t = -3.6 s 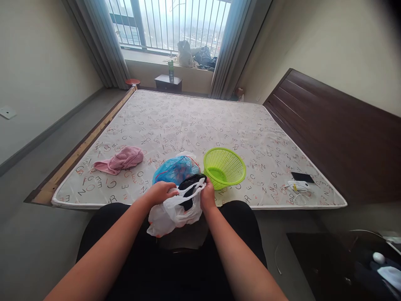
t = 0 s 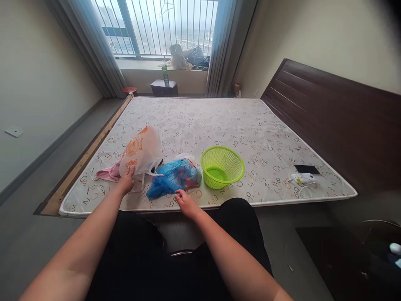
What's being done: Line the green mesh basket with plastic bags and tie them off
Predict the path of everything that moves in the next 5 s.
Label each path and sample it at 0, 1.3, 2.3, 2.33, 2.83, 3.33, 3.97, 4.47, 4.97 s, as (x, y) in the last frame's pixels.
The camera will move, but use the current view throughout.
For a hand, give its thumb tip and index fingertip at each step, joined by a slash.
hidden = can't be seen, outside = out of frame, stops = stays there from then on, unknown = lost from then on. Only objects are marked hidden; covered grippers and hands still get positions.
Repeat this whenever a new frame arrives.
blue plastic bag: (172, 177) (177, 176) (194, 185) (195, 183) (232, 171) (232, 171) (232, 152) (229, 176) (228, 174)
left hand: (136, 179)/(134, 167) (175, 178)/(178, 174) (170, 172)/(174, 161) (169, 170)/(172, 158) (202, 150)/(202, 143) (221, 156)/(222, 148) (227, 131)/(228, 128) (222, 163)/(216, 160) (216, 163)/(215, 163)
right hand: (175, 196)/(174, 193) (172, 206)/(171, 203) (218, 165)/(217, 164) (221, 164)/(222, 162) (270, 167)/(271, 162) (256, 179)/(250, 181) (255, 178)/(250, 176) (255, 182)/(252, 178) (250, 181)/(247, 177)

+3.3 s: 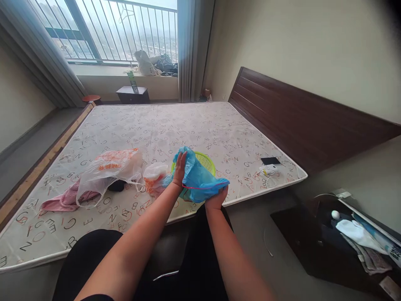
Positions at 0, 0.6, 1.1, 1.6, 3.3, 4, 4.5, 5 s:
blue plastic bag: (199, 178) (196, 159) (199, 183) (198, 181) (197, 183) (198, 183) (200, 172) (202, 147)
left hand: (190, 163)/(190, 154) (191, 137)/(191, 134) (193, 169)/(188, 167) (188, 170)/(187, 170) unknown

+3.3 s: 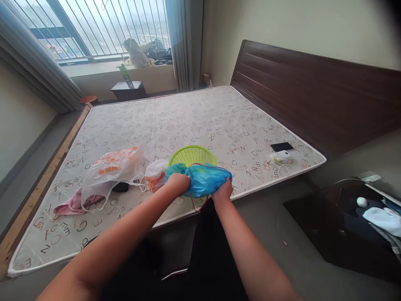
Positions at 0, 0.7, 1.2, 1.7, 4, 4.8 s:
blue plastic bag: (200, 180) (202, 180) (203, 168) (202, 141) (189, 175) (179, 198)
green mesh basket: (193, 161) (193, 161) (193, 161) (193, 161) (193, 161) (153, 206)
right hand: (226, 177)/(222, 174) (226, 177)/(224, 174) (227, 176)/(225, 173) (228, 176)/(228, 171) (220, 167)/(221, 166) (204, 178)/(205, 172)

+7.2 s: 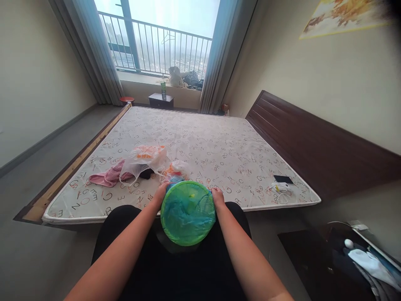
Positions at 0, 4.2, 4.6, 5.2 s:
blue plastic bag: (188, 214) (191, 226) stops
green mesh basket: (188, 213) (191, 226) stops
left hand: (173, 186)/(175, 185) (183, 205)/(187, 202) (182, 205)/(186, 203) (183, 202)/(186, 198)

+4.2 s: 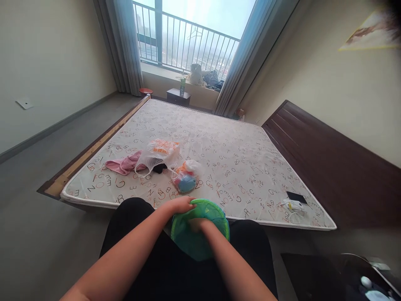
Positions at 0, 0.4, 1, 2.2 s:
blue plastic bag: (200, 229) (199, 228) (199, 229) (207, 216)
green mesh basket: (200, 229) (199, 228) (199, 228) (207, 216)
left hand: (195, 207)/(198, 204) (194, 206)/(197, 204) (195, 203)/(197, 200) (195, 190)/(195, 185)

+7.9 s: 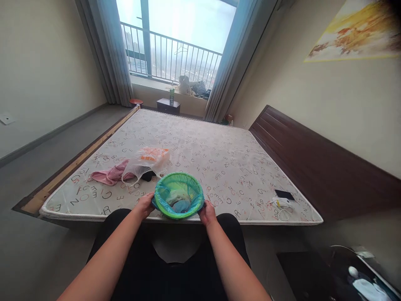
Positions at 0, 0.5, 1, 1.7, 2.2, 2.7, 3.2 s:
blue plastic bag: (179, 196) (180, 201) (181, 203) (178, 201) (173, 206) (176, 208) (185, 214)
green mesh basket: (179, 196) (180, 200) (181, 203) (178, 201) (173, 205) (176, 207) (185, 211)
small filled clear bag with orange and blue contents: (180, 203) (182, 206) (184, 205) (181, 200) (178, 201) (180, 200) (188, 206)
left hand: (160, 191)/(158, 195) (163, 201)/(162, 198) (157, 195)/(156, 193) (153, 189)/(154, 186) (152, 192)/(153, 187) (157, 193)/(157, 186) (177, 205)/(182, 203)
right hand: (203, 200)/(205, 202) (200, 200)/(204, 199) (203, 202)/(206, 199) (199, 199)/(201, 197) (193, 205)/(195, 197) (196, 202)/(198, 195) (207, 195)/(205, 197)

